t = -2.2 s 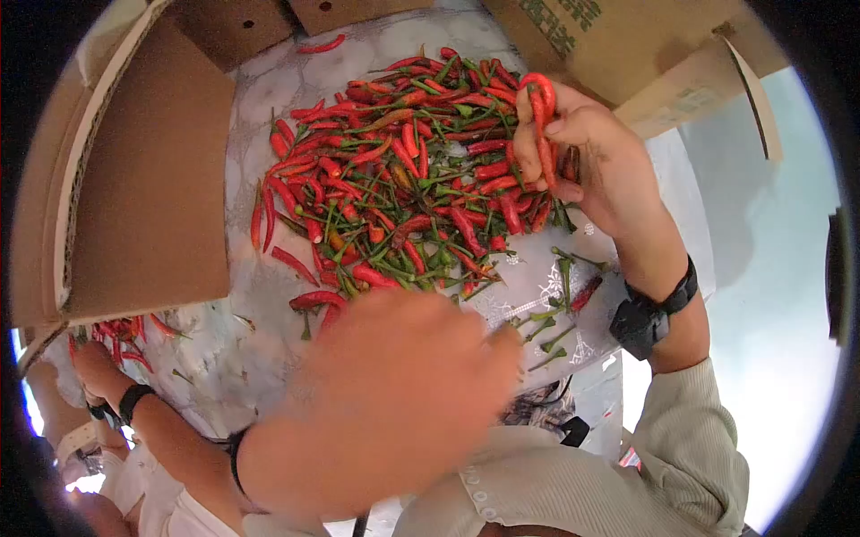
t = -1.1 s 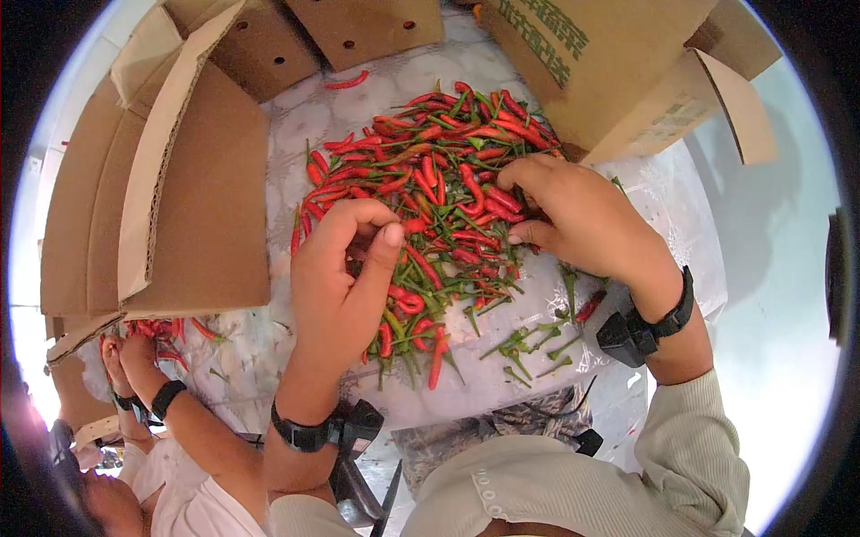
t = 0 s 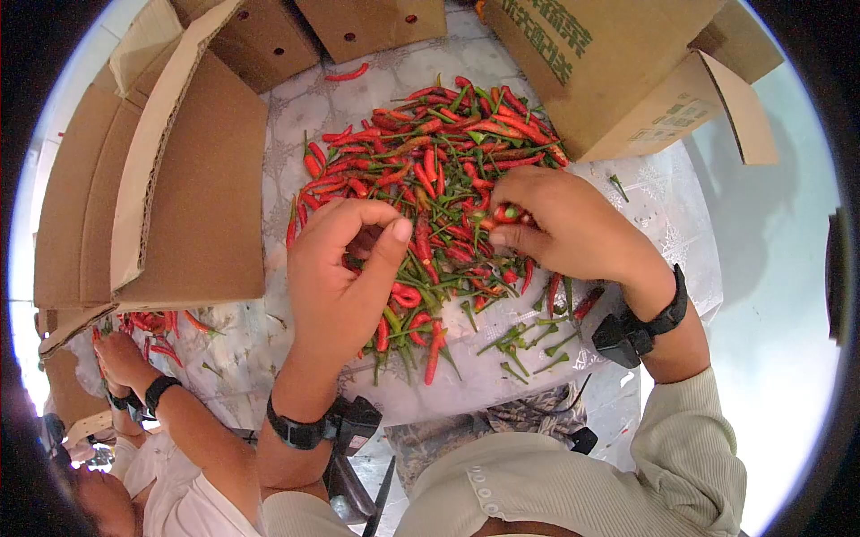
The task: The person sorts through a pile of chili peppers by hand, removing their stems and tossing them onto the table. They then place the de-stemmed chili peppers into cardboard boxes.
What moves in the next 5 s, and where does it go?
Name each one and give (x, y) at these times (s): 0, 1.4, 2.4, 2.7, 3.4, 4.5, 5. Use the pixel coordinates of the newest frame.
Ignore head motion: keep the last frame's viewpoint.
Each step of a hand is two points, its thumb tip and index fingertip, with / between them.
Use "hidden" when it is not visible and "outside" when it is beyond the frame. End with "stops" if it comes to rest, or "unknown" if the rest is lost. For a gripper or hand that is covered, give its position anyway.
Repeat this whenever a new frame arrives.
bunch of red, orange and green chilies: (503, 216) (521, 171) (484, 232) (482, 240) (465, 288) hidden hidden
left hand: (403, 226)/(393, 223) (402, 228)/(392, 225) (433, 248)/(418, 231) (431, 259)/(421, 247) (431, 304)/(425, 293) (432, 290)/(417, 274) (318, 191)/(272, 166)
right hand: (503, 235)/(505, 208) (504, 189)/(531, 173) (454, 260)/(456, 250) (450, 271)/(454, 255) (465, 305)/(477, 275) unknown

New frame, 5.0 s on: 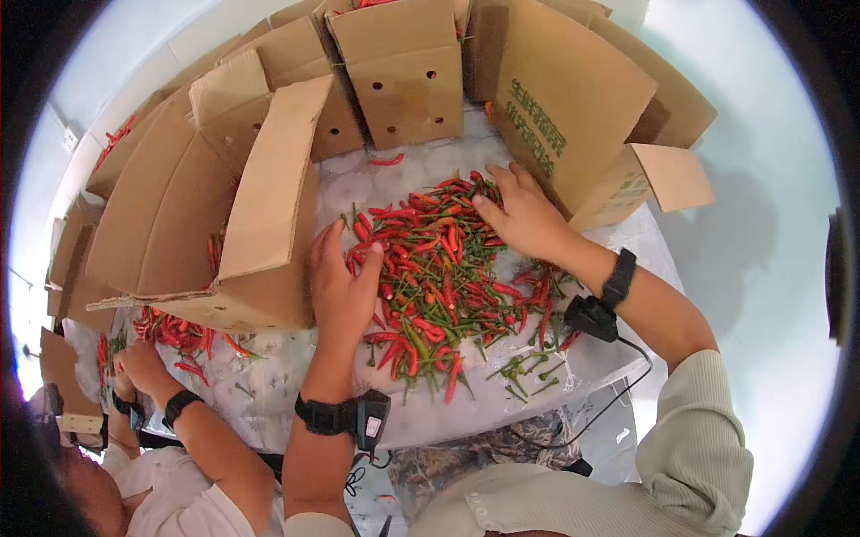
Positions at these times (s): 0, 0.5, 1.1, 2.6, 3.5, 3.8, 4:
short red chili with green stem: hidden hidden hidden (421, 278) (428, 261) stops
thin dark brownish chili pepper: hidden hidden hidden hidden hidden (495, 251) (478, 240)
left hand: (372, 249)/(335, 224) (367, 248)/(361, 239) (399, 256)/(377, 231) (421, 284)/(425, 261) (435, 272)/(419, 265) (432, 274)/(415, 266) (427, 270)/(412, 264)
right hand: (478, 200)/(494, 163) (407, 180)/(404, 160) (430, 253)/(407, 228) (519, 288)/(520, 272) (513, 269)/(516, 254) (511, 256)/(512, 240) (515, 232)/(513, 221)

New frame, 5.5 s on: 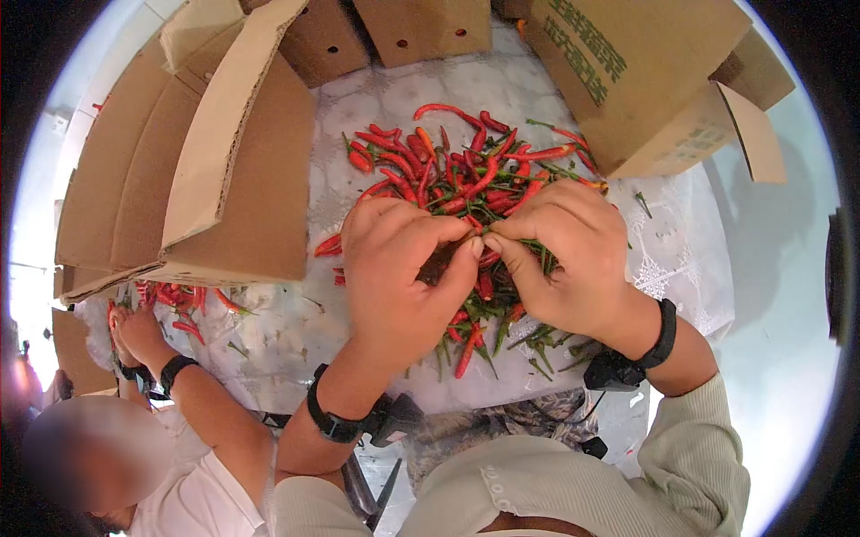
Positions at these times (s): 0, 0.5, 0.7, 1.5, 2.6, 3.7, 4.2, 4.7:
bunch of red chilies with one green chili: hidden hidden hidden (466, 220) (413, 172) (395, 257) (369, 218) (360, 215)
curled bright red chili pepper: hidden hidden hidden (439, 294) (439, 294) (439, 294) (433, 282) (454, 243)
right hand: (503, 242)/(514, 233) (523, 207)/(522, 177) (512, 265)/(508, 240) (514, 224)/(511, 204) (531, 192)/(528, 180) (487, 258)/(477, 245) (463, 291)/(452, 271) (459, 260)/(462, 240)

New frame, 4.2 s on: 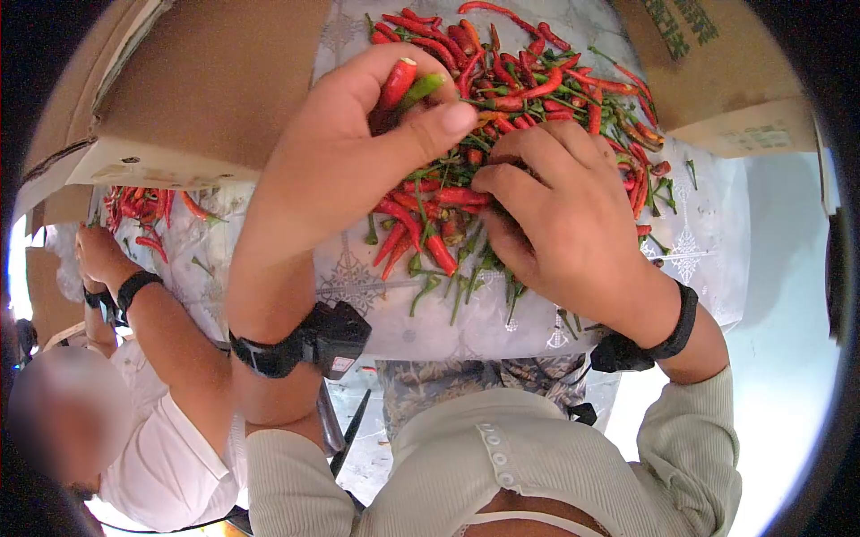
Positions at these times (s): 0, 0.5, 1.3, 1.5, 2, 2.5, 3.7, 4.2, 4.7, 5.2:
bunch of red chilies with one green chili: (406, 89) (394, 81) (385, 91) (385, 94) (85, 451) (162, 353) (450, 138) (470, 195) (324, 73) (394, 100)
curled bright red chili pepper: (461, 197) (507, 149) (476, 107) (472, 108) (49, 348) hidden hidden hidden hidden hidden
left hand: (462, 111)/(453, 103) (465, 103)/(448, 88) (484, 97)/(465, 87) (492, 102)/(473, 89) (49, 361)/(40, 333) (218, 202)/(170, 181) (467, 155)/(465, 123) (496, 171)/(502, 145) (371, 24)/(385, 40) (479, 95)/(456, 87)
right hand: (504, 214)/(499, 184) (524, 168)/(533, 143) (551, 279)/(542, 255) (551, 267)/(549, 252) (592, 140)/(603, 116) (497, 126)/(471, 86) (555, 134)/(548, 102) (539, 171)/(553, 155) (572, 109)/(584, 94) (536, 139)/(540, 120)

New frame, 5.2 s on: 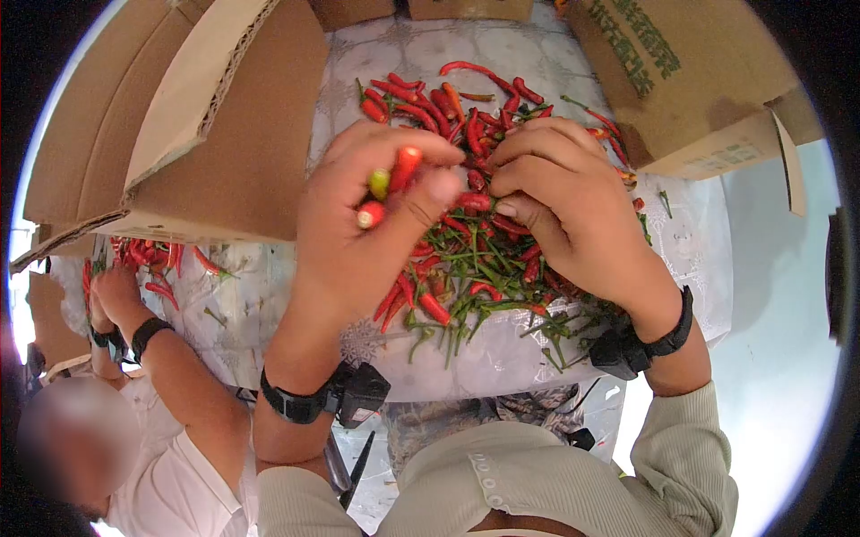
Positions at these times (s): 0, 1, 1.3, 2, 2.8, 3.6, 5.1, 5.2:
bunch of red chilies with one green chili: (386, 185) (359, 163) (411, 188) (445, 221) (382, 174) (427, 199) hidden hidden
long orange-green chili pepper: hidden hidden hidden hidden (541, 213) (467, 247) hidden hidden
left hand: (455, 178)/(436, 170) (405, 149)/(408, 153) (472, 173)/(471, 170) (501, 226)/(489, 214) (436, 158)/(445, 165) (480, 213)/(486, 219) unknown
right hand: (508, 204)/(510, 188) (497, 224)/(489, 209) (512, 175)/(511, 158) (503, 200)/(503, 195) (539, 161)/(544, 175) (508, 185)/(513, 192) (605, 167)/(599, 134) (593, 168)/(590, 135)

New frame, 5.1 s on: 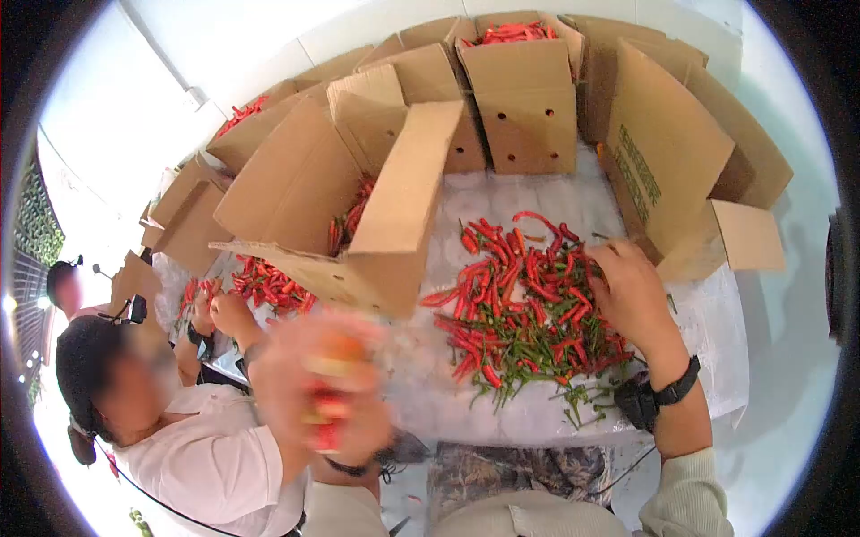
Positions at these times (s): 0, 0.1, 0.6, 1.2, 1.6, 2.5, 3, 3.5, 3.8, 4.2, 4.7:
bunch of red chilies with one green chili: (327, 413) (194, 321) (456, 313) (486, 288) (456, 285) (470, 307) (451, 338) (222, 193) (218, 270) (447, 322) (484, 298)
long orange-green chili pepper: (339, 352) (180, 213) hidden hidden hidden hidden hidden hidden hidden hidden hidden
slender orange chili pepper: hidden hidden hidden hidden (549, 331) (517, 299) (517, 313) (293, 181) hidden hidden hidden
left hand: (339, 328)/(345, 312) (216, 220)/(214, 216) (491, 313)/(485, 303) (505, 289)/(501, 284) (482, 285)/(473, 280) (502, 304)/(498, 285) (494, 329)/(480, 315) (251, 172)/(238, 162) (277, 217)/(262, 201) (458, 336)/(451, 323) (495, 317)/(487, 304)
right hand: (603, 279)/(596, 258) (593, 280)/(589, 259) (574, 285)/(569, 275) (546, 316)/(540, 303) (584, 294)/(565, 279) (543, 301)/(538, 286) (544, 300)/(540, 293) (554, 302)/(551, 292) (522, 333)/(500, 313) (538, 324)/(534, 313) (534, 304)/(542, 294)

